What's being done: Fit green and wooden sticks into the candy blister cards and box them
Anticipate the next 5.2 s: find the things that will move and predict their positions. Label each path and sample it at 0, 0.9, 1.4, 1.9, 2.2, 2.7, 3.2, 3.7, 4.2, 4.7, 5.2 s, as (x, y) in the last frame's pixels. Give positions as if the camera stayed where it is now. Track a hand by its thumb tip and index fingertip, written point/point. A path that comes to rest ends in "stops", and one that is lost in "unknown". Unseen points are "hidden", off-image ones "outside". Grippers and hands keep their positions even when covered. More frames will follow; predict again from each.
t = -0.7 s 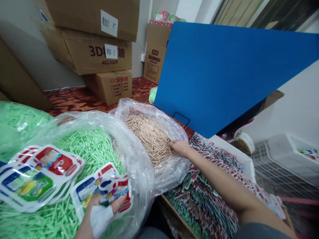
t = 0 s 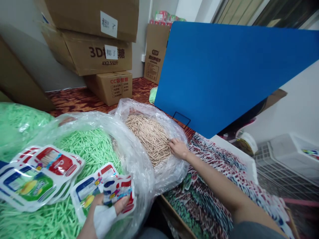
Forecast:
cola and lime printed candy pouch: (117, 190) (117, 190) (121, 183) (122, 181) (120, 182) (113, 182) (108, 195) (91, 201) (94, 206) stops
bunch of wooden sticks: (170, 144) (161, 143) (136, 151) (128, 159) (128, 162) (122, 168) hidden hidden hidden hidden hidden
left hand: (127, 197)/(127, 195) (127, 195)/(125, 199) (125, 187)/(125, 186) (123, 186)/(122, 194) (122, 188)/(123, 191) (118, 186)/(118, 184) (107, 199)/(107, 195) (100, 208)/(86, 223) (95, 219)/(79, 233) (94, 217)/(77, 232) (94, 216)/(77, 230)
right hand: (170, 148)/(169, 146) (160, 135)/(159, 137) (135, 145)/(132, 143) (128, 156)/(124, 154) (129, 158)/(124, 157) (120, 173)/(117, 152) (112, 184)/(105, 181) (85, 197)/(85, 196) (87, 144)/(94, 140) (78, 142)/(82, 142) (83, 144)/(88, 145)

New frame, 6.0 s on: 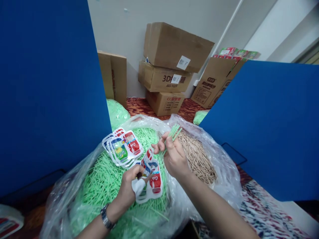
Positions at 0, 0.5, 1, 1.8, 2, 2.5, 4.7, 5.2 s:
cola and lime printed candy pouch: (149, 165) (146, 166) (145, 163) (144, 163) (145, 163) (140, 163) (123, 144) (123, 144)
cola and lime printed candy pouch: (148, 184) (148, 184) (148, 184) (148, 184) (148, 184) (148, 184) (158, 175) (156, 178)
bunch of green sticks: (170, 137) (154, 161) (147, 162) (138, 163) (139, 163) hidden hidden hidden
left hand: (149, 175)/(143, 178) (147, 172)/(142, 177) (144, 173)/(143, 174) (143, 170)/(139, 165) (138, 165)/(134, 169) (140, 167)/(136, 166) (165, 184)/(161, 179) (168, 187)/(163, 181)
right hand: (169, 137)/(163, 138) (152, 158)/(148, 147) (160, 147)/(147, 141) (155, 153)/(154, 154) (158, 150)/(157, 151) (153, 152)/(152, 155) (174, 179)/(167, 171) (216, 180)/(212, 171)

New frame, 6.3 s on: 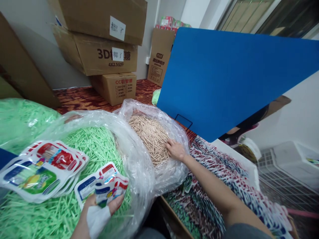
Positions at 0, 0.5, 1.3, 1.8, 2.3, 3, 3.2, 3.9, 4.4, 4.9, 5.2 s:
cola and lime printed candy pouch: (111, 189) (111, 191) (111, 195) (114, 196) (119, 190) (117, 186) (113, 186) (111, 189) (106, 188) (104, 194) (101, 200)
bunch of wooden sticks: hidden hidden hidden (167, 143) (154, 152) (127, 168) (124, 169) (119, 171) (106, 182) hidden hidden
right hand: (168, 150)/(165, 148) (167, 139)/(165, 141) (163, 146)/(164, 147) (165, 144)/(164, 146) (154, 136)/(152, 138) (124, 170)/(118, 172) (122, 172)/(114, 174) (118, 173)/(110, 174) (109, 182)/(107, 155) (109, 188)/(103, 183) (92, 206)/(106, 197)

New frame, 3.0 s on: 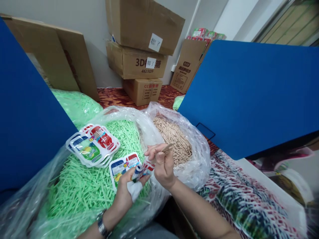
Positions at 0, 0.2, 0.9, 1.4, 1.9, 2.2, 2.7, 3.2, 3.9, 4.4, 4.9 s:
cola and lime printed candy pouch: (143, 171) (140, 169) (138, 171) (134, 169) (134, 173) (131, 176) (132, 176) (131, 176) (132, 175) (131, 172) (127, 168)
bunch of wooden sticks: (162, 152) (159, 153) (153, 155) (144, 159) hidden hidden hidden hidden hidden hidden hidden
left hand: (147, 177)/(146, 174) (145, 173)/(143, 174) (137, 175)/(139, 176) (138, 171)/(137, 174) (133, 174)/(134, 170) (132, 180)/(133, 182) (128, 186)/(118, 192) (128, 187)/(117, 192) (129, 186)/(119, 190) (127, 182)/(118, 188) (122, 178)/(113, 183)
right hand: (160, 153)/(155, 153) (157, 154)/(151, 154) (152, 156)/(146, 155) (146, 160)/(147, 140) (141, 167)/(137, 162) (129, 176)/(137, 174) (136, 140)/(134, 141) (136, 149)/(140, 145) (136, 148)/(138, 147) (140, 131)/(140, 135) unknown

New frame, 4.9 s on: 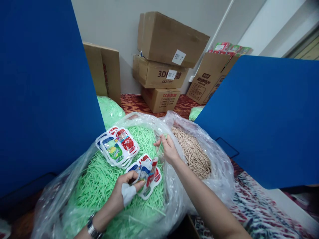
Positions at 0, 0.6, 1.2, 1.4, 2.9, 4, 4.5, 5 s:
cola and lime printed candy pouch: (148, 173) (146, 172) (150, 176) (150, 176) (150, 174) (145, 167) (147, 166) (139, 166)
bunch of green sticks: (163, 148) (164, 143) (161, 154) (162, 154) (160, 154) (139, 162) (142, 164) hidden
left hand: (144, 181)/(135, 185) (145, 183)/(138, 187) (146, 185)/(142, 189) (146, 184)/(143, 187) (149, 178)/(146, 180) (139, 167)/(136, 164) (135, 167)/(135, 159) (132, 173)/(129, 168)

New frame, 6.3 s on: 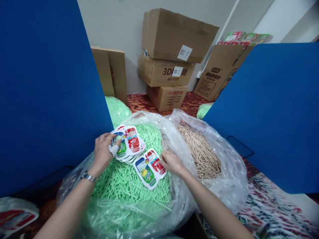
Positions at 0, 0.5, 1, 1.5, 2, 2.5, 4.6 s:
cola and lime printed candy pouch: (151, 169) (151, 169) (153, 169) (154, 169) (151, 170) (155, 186) (154, 176)
left hand: (119, 140)/(117, 136) (139, 162)/(140, 158) (146, 179)/(147, 175) (145, 174)/(133, 153) (151, 177)/(141, 158) (145, 166)/(151, 163) (161, 181)/(158, 178)
right hand: (160, 161)/(162, 160) (152, 153)/(157, 152) (157, 155)/(157, 151) (165, 157)/(160, 153) (162, 162)/(158, 167) (157, 170)/(151, 171) unknown

